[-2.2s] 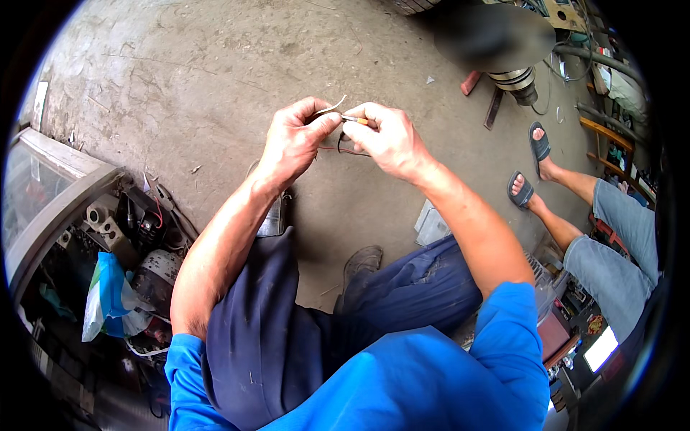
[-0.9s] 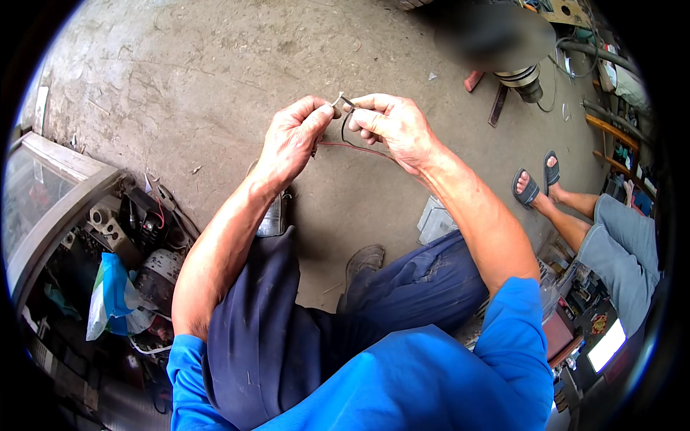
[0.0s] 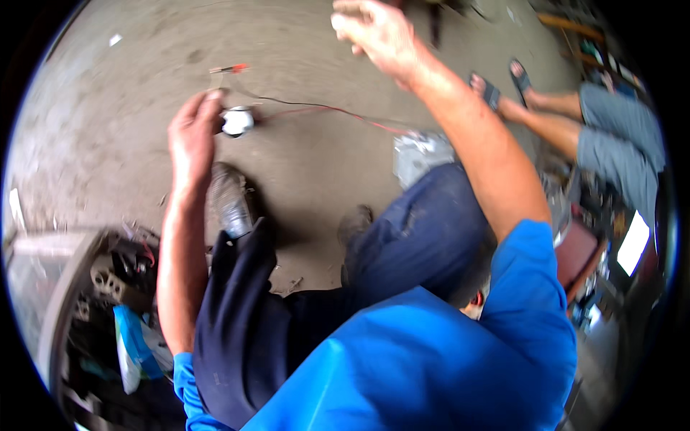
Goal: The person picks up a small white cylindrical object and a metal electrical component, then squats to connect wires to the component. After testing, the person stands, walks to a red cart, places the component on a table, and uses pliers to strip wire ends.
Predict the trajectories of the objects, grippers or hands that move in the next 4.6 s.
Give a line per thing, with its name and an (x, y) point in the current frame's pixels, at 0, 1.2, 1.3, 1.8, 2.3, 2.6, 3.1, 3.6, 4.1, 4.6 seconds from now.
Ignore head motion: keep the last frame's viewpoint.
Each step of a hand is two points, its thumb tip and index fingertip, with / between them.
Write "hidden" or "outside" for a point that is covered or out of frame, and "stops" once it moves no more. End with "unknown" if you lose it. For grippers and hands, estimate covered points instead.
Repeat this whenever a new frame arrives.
white cylindrical capacitor with cable: (237, 121) hidden hidden (284, 113) stops
gray hand-crank insulation tester: (422, 158) (422, 158) (422, 158) (423, 127) (393, 124) (395, 124) (388, 122) stops
left hand: (217, 93)/(225, 93) (342, 88)/(347, 62) (398, 126)/(410, 99) (426, 106)/(411, 106) (411, 155)/(384, 145) stops
right hand: (347, 27)/(352, 13) (415, 160)/(411, 154) (414, 157)/(409, 153) (405, 170)/(432, 160) (389, 166)/(406, 156) (389, 171)/(387, 171) (384, 161)/(384, 160) (395, 157)/(396, 156) stops

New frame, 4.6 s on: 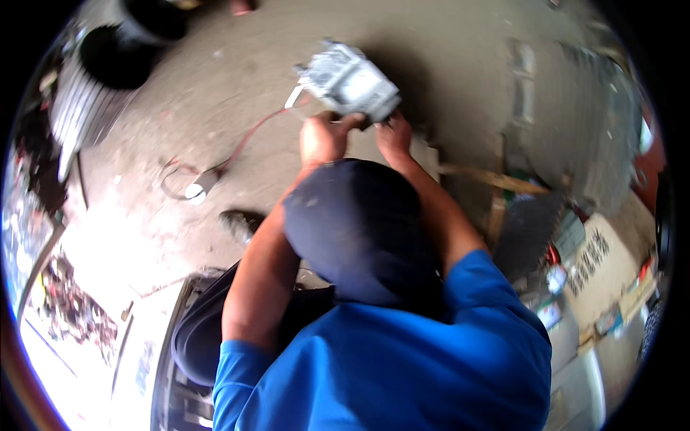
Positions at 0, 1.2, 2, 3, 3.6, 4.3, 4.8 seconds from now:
right hand: (380, 119)/(384, 116) (381, 117)/(387, 112) (396, 112)/(405, 109) (391, 114)/(396, 109) (368, 139)/(373, 136) (403, 113)/(409, 109) (440, 97)/(440, 95)

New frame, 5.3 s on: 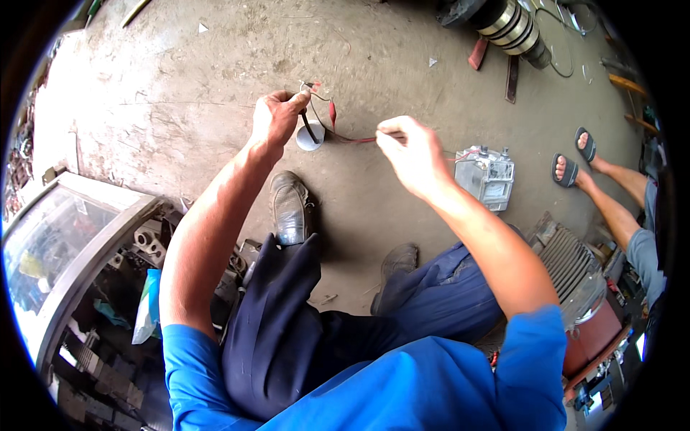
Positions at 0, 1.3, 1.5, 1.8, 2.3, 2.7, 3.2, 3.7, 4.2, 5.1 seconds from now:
white cylindrical capacitor with cable: (310, 135) (309, 132) (309, 132) (311, 132) (312, 133) (314, 133) (314, 139) (318, 129) (403, 70) (344, 102)
black test lead with orange alligator clip: (312, 85) (314, 82) (317, 83) (324, 94) (321, 96) (325, 89) (322, 93) (314, 88) (404, 64) (368, 110)
red test lead with alligator clip: (361, 140) (368, 149) (356, 127) (391, 147) stops
left hand: (310, 92)/(304, 104) (299, 96)/(296, 97) (298, 91)/(299, 96) (293, 91)/(301, 99) (296, 105)/(293, 110) (304, 114)/(301, 113) (305, 117)/(300, 117) (289, 86)/(292, 94) (377, 46)/(373, 63) (316, 63)/(321, 79)
right hand: (385, 139)/(386, 129) (370, 119)/(377, 114) (362, 117)/(377, 99) (328, 110)/(324, 111) (331, 107)/(327, 111) (336, 104)/(333, 105) (336, 106)/(332, 108) (325, 107)/(323, 111) (405, 83)/(397, 87) (395, 113)/(373, 95)

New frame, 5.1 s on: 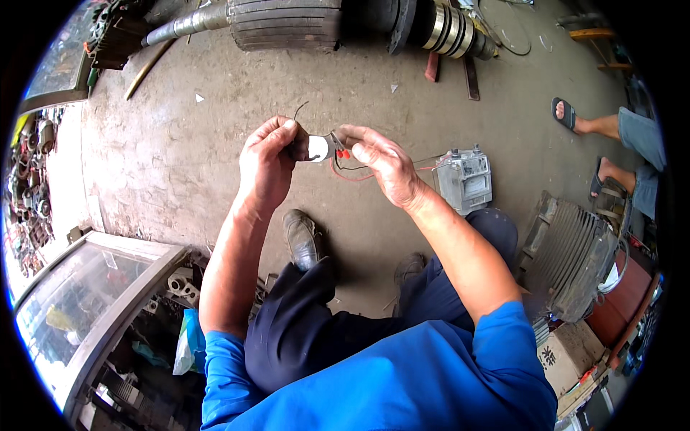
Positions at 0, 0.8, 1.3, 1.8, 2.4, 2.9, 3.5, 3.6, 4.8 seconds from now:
white cylindrical capacitor with cable: (315, 149) (320, 163) (310, 148) (322, 166) (318, 169) (245, 153) hidden hidden hidden
gray hand-crank insulation tester: (465, 180) (465, 180) (465, 180) (465, 180) (461, 176) (523, 214) hidden hidden outside
black test lead with orange alligator clip: (341, 148) (341, 162) (455, 133) (473, 154) hidden hidden hidden hidden hidden
red test lead with alligator clip: (356, 179) (356, 179) (356, 179) (356, 179) (394, 192) (549, 176) hidden hidden hidden
left hand: (289, 123)/(296, 135) (292, 129)/(299, 139) (257, 119)/(270, 126) (266, 130)/(276, 137) (266, 131)/(274, 139) (154, 117)/(166, 125) unknown
right hand: (358, 146)/(343, 135) (345, 173)/(336, 174) (467, 115)/(462, 122) (476, 165)/(482, 161) (455, 190)/(491, 162) (509, 228)/(559, 206) unknown

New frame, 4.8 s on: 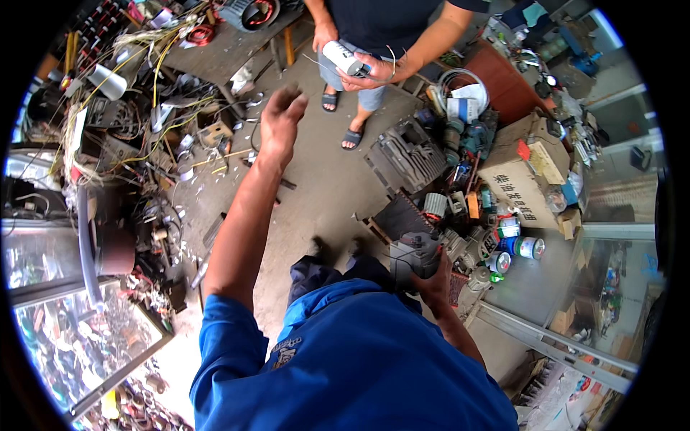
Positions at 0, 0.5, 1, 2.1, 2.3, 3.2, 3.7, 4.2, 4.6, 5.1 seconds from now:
gray hand-crank insulation tester: (414, 259) (406, 246) (400, 220) (387, 90) (391, 75) outside outside outside outside outside
red test lead with alligator clip: hidden (350, 237) hidden hidden hidden hidden hidden hidden outside outside
left hand: (305, 98)/(299, 89) (258, 245)/(259, 247) (255, 248)/(256, 248) (257, 155)/(259, 160) (258, 114)/(259, 119) (304, 26)/(305, 28) outside outside outside outside
right hand: (413, 276)/(445, 249) (404, 266)/(438, 240) (397, 246)/(430, 221) (383, 112)/(413, 98) (384, 95)/(417, 87) (367, 15)/(386, 10) outside outside outside outside

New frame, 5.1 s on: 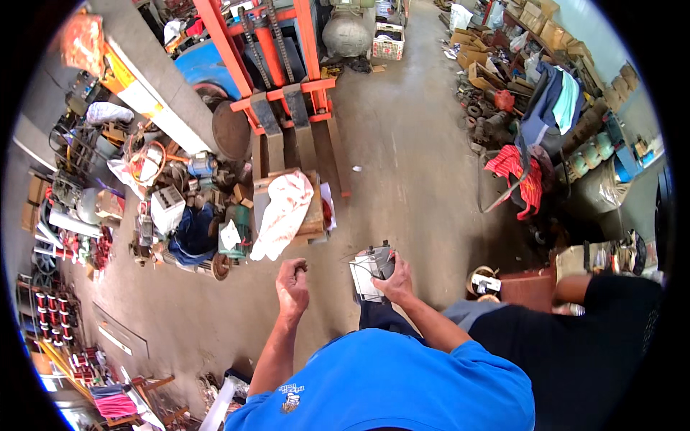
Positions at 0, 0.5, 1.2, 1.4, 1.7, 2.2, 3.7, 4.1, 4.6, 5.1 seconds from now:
gray hand-crank insulation tester: (373, 274) (413, 180) (434, 92) (410, 59) (388, 24) outside outside stops
red test lead with alligator clip: (339, 250) (375, 163) (360, 65) (357, 47) (352, 25) outside hidden hidden hidden hidden
left hand: (300, 270)/(303, 264) (291, 266)/(287, 266) (335, 100)/(332, 103) (330, 114)/(327, 117) (337, 99)/(333, 104) (326, 74)/(324, 79) (359, 69)/(358, 75) (361, 66)/(361, 70) (360, 60)/(362, 65) (376, 58)/(379, 64)
right hand: (376, 281)/(399, 254) (415, 187)/(436, 170) (435, 94)/(451, 84) (414, 61)/(426, 53) (393, 23)/(400, 18) outside (270, 2)/outside (270, 5)/(264, 3) outside (330, 29)/(328, 30)

